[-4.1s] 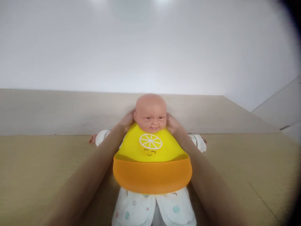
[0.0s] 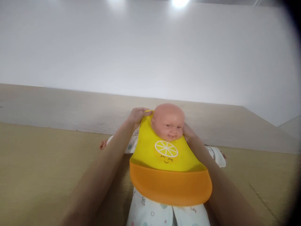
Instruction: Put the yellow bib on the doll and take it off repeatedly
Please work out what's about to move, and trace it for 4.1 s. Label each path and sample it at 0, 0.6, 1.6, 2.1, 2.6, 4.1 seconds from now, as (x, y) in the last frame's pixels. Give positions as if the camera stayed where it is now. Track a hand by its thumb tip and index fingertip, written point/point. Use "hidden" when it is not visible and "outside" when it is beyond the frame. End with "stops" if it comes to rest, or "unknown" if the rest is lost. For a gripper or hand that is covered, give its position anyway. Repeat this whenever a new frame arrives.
right hand: (171, 124)/(168, 122) (170, 123)/(169, 124) (173, 129)/(172, 128) unknown

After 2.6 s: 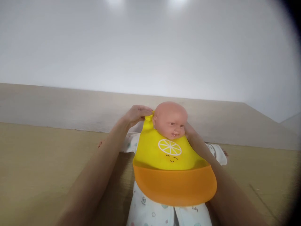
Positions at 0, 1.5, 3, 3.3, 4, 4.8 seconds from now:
baby doll in white pajamas: (172, 128) (170, 128) (171, 128) (171, 128) (170, 127) (166, 124)
left hand: (153, 114)/(153, 113) (153, 115)/(154, 116) (149, 118)/(149, 121) (149, 117)/(148, 119) (151, 119)/(150, 122) (151, 124)/(153, 124)

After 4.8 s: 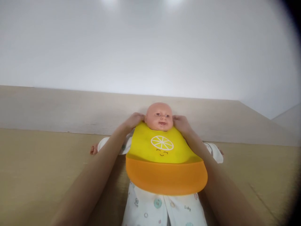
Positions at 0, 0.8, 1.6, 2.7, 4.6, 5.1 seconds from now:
yellow bib with orange pocket: (164, 156) (162, 154) (162, 149) stops
left hand: (146, 122)/(148, 122) (146, 123)/(148, 123) (126, 152)/(131, 152) (97, 157)/(101, 156) unknown
right hand: (171, 122)/(168, 123) (172, 123)/(168, 125) (212, 163)/(198, 159) (259, 169)/(266, 183) (231, 155)/(230, 169) (233, 157)/(226, 159)

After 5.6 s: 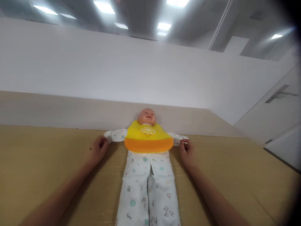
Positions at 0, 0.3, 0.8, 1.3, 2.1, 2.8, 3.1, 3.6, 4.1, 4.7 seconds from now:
left hand: (107, 142)/(107, 142) (120, 156)/(120, 157) unknown
right hand: (181, 144)/(180, 143) (171, 153)/(171, 156) (171, 152)/(171, 153) (172, 150)/(175, 150) (172, 149)/(176, 151) (172, 149)/(176, 150) (172, 149)/(176, 150) (172, 149)/(176, 150) (176, 151)/(177, 151) (178, 135)/(179, 136)

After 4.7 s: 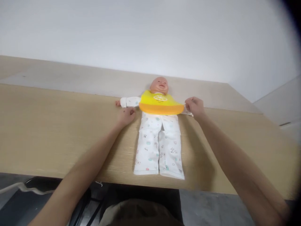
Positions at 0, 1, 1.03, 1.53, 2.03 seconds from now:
yellow bib with orange pocket: (160, 103) (160, 107) (159, 107) (158, 113) (157, 136)
baby doll in white pajamas: (160, 88) (159, 87) (159, 87) (160, 90) (161, 107)
left hand: (134, 114)/(135, 114) (150, 83)/(151, 90) (150, 83)/(152, 90) (148, 81)/(153, 87) (148, 99)/(155, 100)
right hand: (186, 103)/(187, 103) (167, 87)/(163, 92) (167, 87)/(163, 92) (171, 86)/(165, 89) (176, 103)/(168, 102)

